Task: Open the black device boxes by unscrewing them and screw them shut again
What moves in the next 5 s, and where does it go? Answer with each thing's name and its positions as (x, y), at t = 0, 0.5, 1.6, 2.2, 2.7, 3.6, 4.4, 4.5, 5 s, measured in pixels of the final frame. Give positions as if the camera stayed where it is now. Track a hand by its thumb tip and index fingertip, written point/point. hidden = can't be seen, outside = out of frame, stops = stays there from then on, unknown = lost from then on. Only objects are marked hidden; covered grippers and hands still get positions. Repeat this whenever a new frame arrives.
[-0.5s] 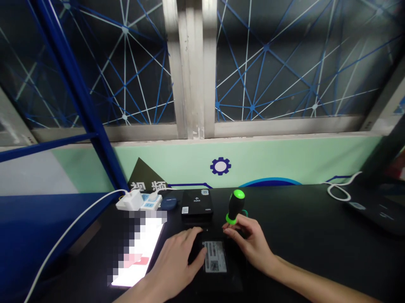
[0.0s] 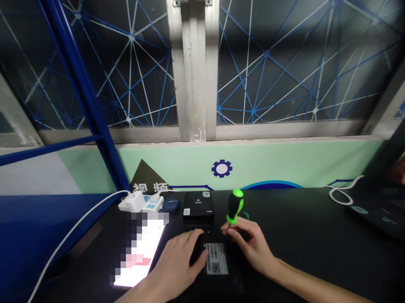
green and black screwdriver: (234, 210) (232, 215) (236, 219) (235, 215) (231, 218) (234, 212) (264, 222) (269, 233) (266, 243)
left hand: (205, 250)/(207, 235) (206, 252)/(206, 236) (205, 253)/(204, 238) (205, 254)/(203, 239) (205, 254)/(204, 240) (205, 254)/(204, 242) (205, 253)/(205, 240) (206, 253)/(205, 240) (205, 253)/(205, 224)
right hand: (228, 229)/(225, 235) (224, 234)/(230, 236) (224, 239)/(231, 236) (225, 235)/(229, 237) (228, 235)/(222, 238) (229, 233)/(225, 232) (241, 220)/(236, 221) (241, 222)/(235, 224) (244, 222)/(238, 242)

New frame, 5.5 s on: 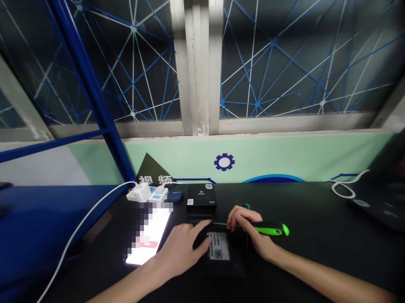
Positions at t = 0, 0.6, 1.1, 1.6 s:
green and black screwdriver: (261, 228) (263, 230) (265, 221) (268, 217)
black device box with white barcode label: (220, 248) (220, 248) (216, 256) (214, 249)
left hand: (209, 237)/(211, 221) (208, 238)/(209, 221) (205, 238)/(207, 229) (200, 231)/(204, 224)
right hand: (237, 214)/(236, 232) (238, 215)/(239, 233) (244, 208)/(242, 226) (250, 204)/(250, 224)

